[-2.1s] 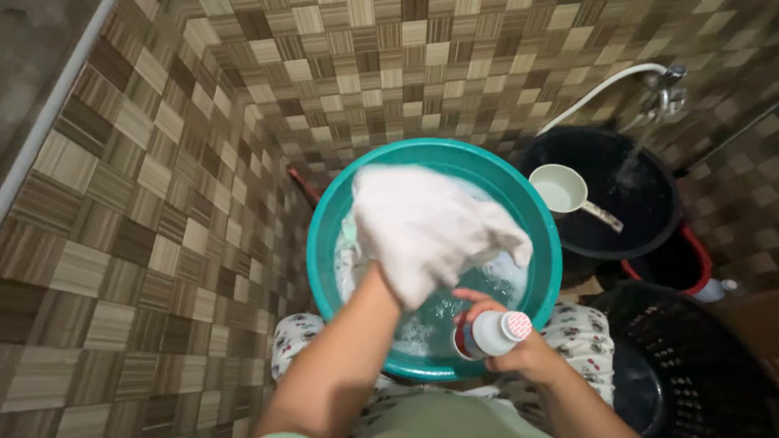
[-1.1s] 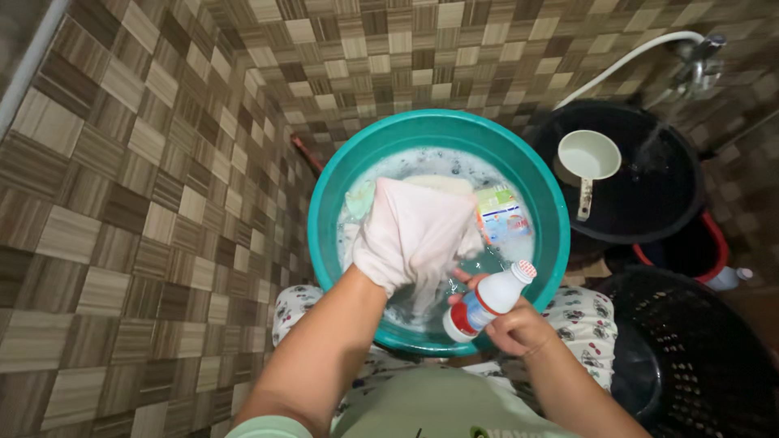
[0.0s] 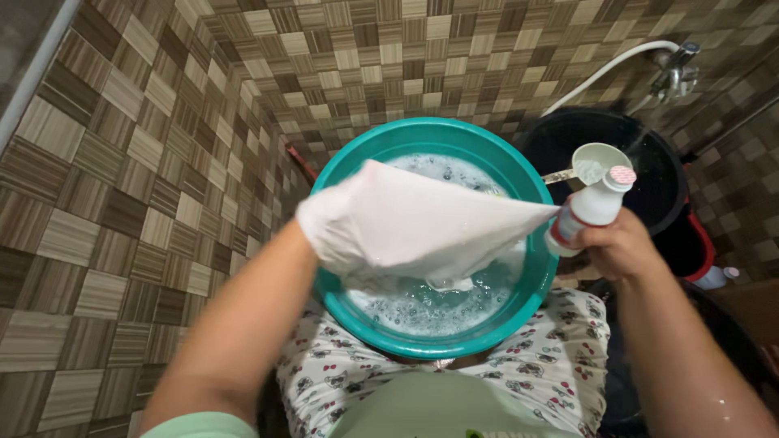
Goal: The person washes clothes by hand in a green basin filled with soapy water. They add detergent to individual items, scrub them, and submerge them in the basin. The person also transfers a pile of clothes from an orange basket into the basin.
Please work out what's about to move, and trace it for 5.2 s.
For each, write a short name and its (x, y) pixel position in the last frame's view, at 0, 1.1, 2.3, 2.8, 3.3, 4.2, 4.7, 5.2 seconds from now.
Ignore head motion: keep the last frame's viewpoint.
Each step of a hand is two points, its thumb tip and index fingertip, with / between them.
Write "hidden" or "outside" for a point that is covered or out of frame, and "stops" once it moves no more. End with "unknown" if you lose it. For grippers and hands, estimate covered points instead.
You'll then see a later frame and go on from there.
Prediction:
white detergent bottle: (588, 212) (503, 256) (496, 281) (503, 275) (510, 272) (506, 269) hidden hidden
pale pinkish-white garment: (420, 225) (430, 253) (382, 255) (382, 255) (382, 255) (447, 301) (452, 173) (420, 198)
small mint green cloth: (354, 208) (354, 208) (354, 208) (347, 228) (386, 162) (444, 172) stops
off-white garment: (424, 190) (424, 190) (424, 190) (424, 190) (424, 190) (424, 190) (424, 190) (367, 226)
left hand: (396, 169)/(434, 197) (397, 270)/(392, 249) (437, 264)/(437, 255) (345, 239)/(341, 244) (393, 172)/(398, 166) (441, 292)/(435, 289) (458, 166)/(448, 153) (398, 228)/(374, 217)
right hand: (578, 241)/(571, 204) (490, 278)/(499, 252) (492, 281)/(492, 276) (503, 282)/(500, 275) (507, 285)/(503, 279) (511, 276)/(512, 277) (524, 281)/(513, 274) (527, 280)/(516, 272)

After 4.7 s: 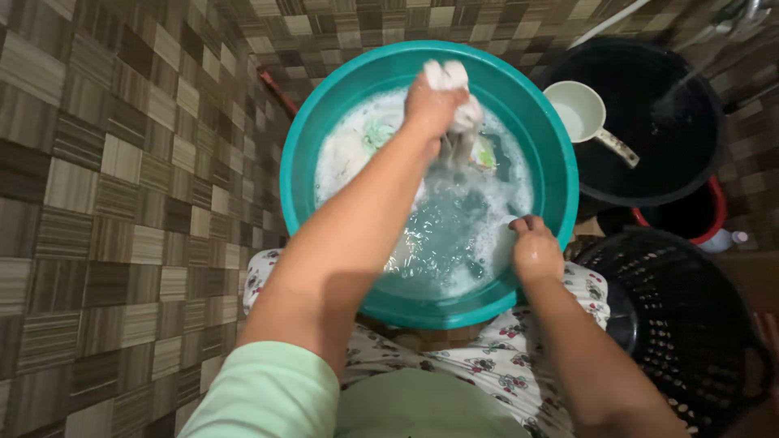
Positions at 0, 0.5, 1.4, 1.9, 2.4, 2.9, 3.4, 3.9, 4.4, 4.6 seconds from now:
white detergent bottle: hidden hidden hidden (501, 228) (507, 228) (513, 227) (519, 226) stops
pale pinkish-white garment: (455, 103) (415, 132) (415, 132) hidden hidden hidden hidden hidden hidden hidden
off-white garment: (349, 158) (356, 158) (506, 131) (462, 104) (416, 155) stops
purple underwear: hidden hidden (373, 167) (373, 167) (441, 214) (418, 241) (431, 246) (437, 226) (431, 217) (431, 220)
left hand: (463, 96)/(453, 77) (388, 165)/(362, 149) (499, 127)/(514, 101) (485, 35)/(491, 20) (441, 228)/(441, 207) (426, 275)/(422, 262) (430, 258)/(442, 238) (377, 249)/(374, 232) (370, 180)/(375, 169) (369, 181)/(373, 172)
right hand: (522, 236)/(511, 226) (526, 235)/(515, 224) (514, 236)/(505, 225) (516, 245)/(505, 232) (516, 235)/(506, 223) (515, 234)/(508, 223) (483, 251)/(476, 220) (486, 204)/(479, 210) (521, 198)/(501, 189) (522, 200)/(497, 191)

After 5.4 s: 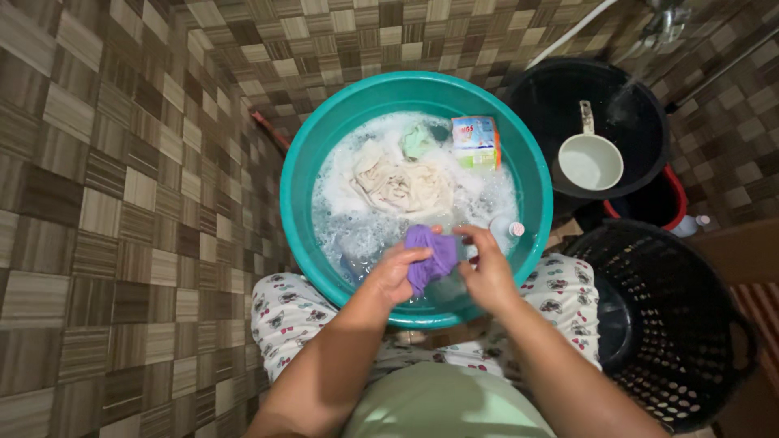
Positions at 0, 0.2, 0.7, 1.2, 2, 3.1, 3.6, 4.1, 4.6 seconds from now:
purple underwear: (430, 255) (430, 252) (450, 253) (431, 240) (433, 232) (438, 232) hidden hidden hidden
left hand: (429, 253)/(440, 229) (443, 258)/(447, 222) (375, 235)/(391, 228) (348, 224)/(370, 208) (393, 203)/(400, 203) (556, 274)/(573, 249) outside outside outside
right hand: (462, 264)/(457, 230) (447, 272)/(441, 244) (524, 230)/(504, 229) (537, 233)/(517, 241) (506, 268)/(498, 250) (541, 282)/(552, 259) outside outside outside

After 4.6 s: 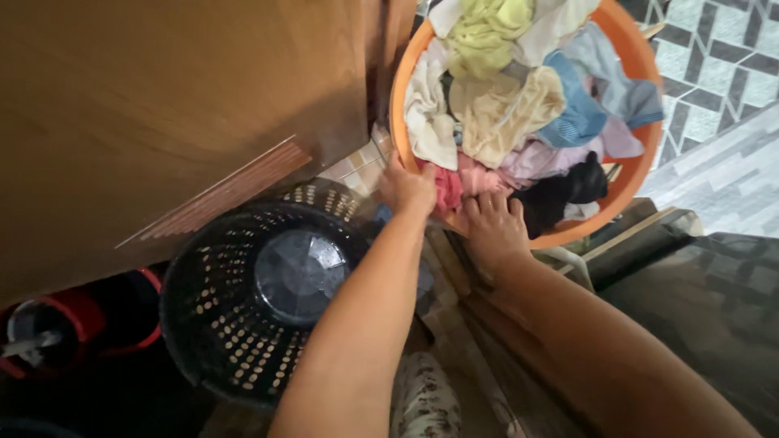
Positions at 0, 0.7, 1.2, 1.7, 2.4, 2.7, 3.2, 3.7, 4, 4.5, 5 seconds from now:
orange laundry basket: (526, 128) (504, 141) (526, 149) (501, 168) (501, 168) (501, 168) (501, 168) (501, 168) (501, 168) (501, 168) hidden
pile of mixed clothes: (526, 140) (526, 140) (526, 140) (521, 193) (535, 179) (525, 206) (573, 219) (524, 247) (335, 367) outside outside
pale yellow underwear: (505, 116) (505, 116) (505, 116) (500, 174) (536, 175) (536, 211) (598, 219) (556, 270) outside hidden hidden
left hand: (429, 164)/(395, 151) (428, 223)/(422, 215) (424, 222)/(379, 205) (490, 216)/(419, 168) (518, 213)/(508, 184) (534, 235)/(521, 201) (562, 244)/(552, 203) (542, 270)/(517, 215) (398, 329)/(388, 280) outside outside
right hand: (471, 223)/(470, 205) (477, 261)/(474, 241) (464, 261)/(476, 250) (545, 178)/(544, 164) (559, 195)/(571, 167) (579, 227)/(577, 207) (648, 234)/(625, 195) (614, 243)/(582, 211) (489, 292)/(465, 239) outside outside

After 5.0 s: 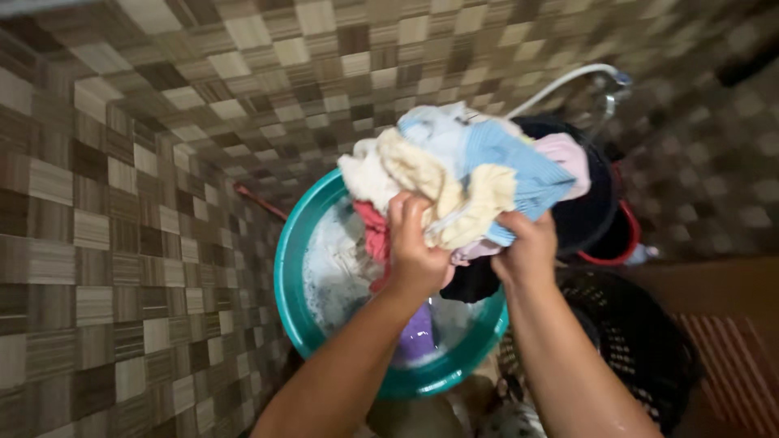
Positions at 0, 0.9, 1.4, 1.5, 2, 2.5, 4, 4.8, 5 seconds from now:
purple underwear: (416, 331) (416, 331) (401, 357) (400, 370) (407, 393) (408, 393) hidden outside outside
pile of mixed clothes: (460, 189) (363, 237) (390, 253) stops
pale yellow underwear: (450, 195) (352, 239) (355, 235) (355, 235) (355, 235) (367, 239) (380, 353) (355, 372) (352, 395)
left hand: (444, 234)/(433, 203) (359, 277)/(344, 262) (408, 352)/(396, 329) (408, 364)/(396, 339) (403, 341)/(387, 318) (392, 260)/(391, 251) (419, 340)/(416, 337) (350, 311)/(380, 290) (368, 325)/(398, 316)
right hand: (500, 215)/(506, 179) (426, 249)/(450, 229) (425, 362)/(429, 329) (425, 370)/(425, 334) (435, 381)/(437, 353) (439, 379)/(442, 349) (493, 318)/(494, 306) (491, 347)/(491, 337) (492, 346)/(491, 335)

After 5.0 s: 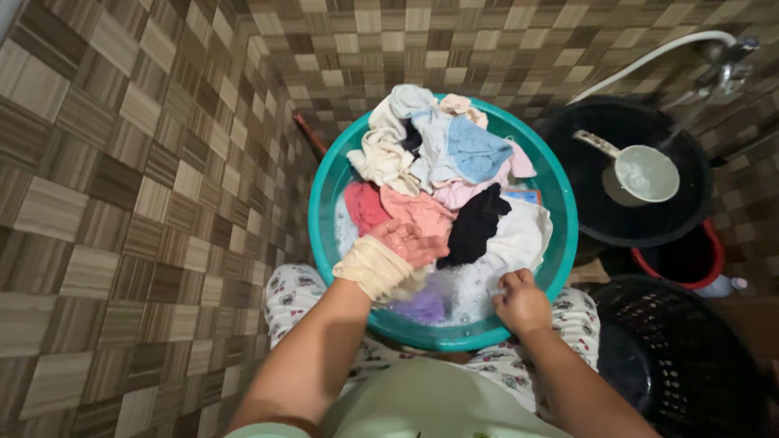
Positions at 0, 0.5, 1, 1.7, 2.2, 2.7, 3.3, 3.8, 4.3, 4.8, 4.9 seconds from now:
white detergent bottle: hidden hidden hidden (505, 263) (506, 264) (492, 249) (538, 194) (549, 170) (552, 170) stops
pale yellow underwear: (380, 269) (400, 288) (412, 282) (449, 251) (448, 227) (411, 234) (445, 242) (455, 248) stops
left hand: (404, 223)/(433, 225) (438, 275)/(425, 266) (409, 314)/(405, 312) (432, 254)/(450, 210) (420, 199)/(451, 199) (358, 190)/(432, 201) (384, 188)/(469, 195) (392, 183)/(486, 200) stops
right hand: (500, 298)/(503, 288) (499, 299)/(502, 287) (502, 296)/(501, 285) (491, 267)/(508, 256) (474, 259)/(487, 254) (473, 263)/(484, 255) (526, 208)/(519, 170) (537, 177)/(521, 152) (537, 173)/(521, 156) stops

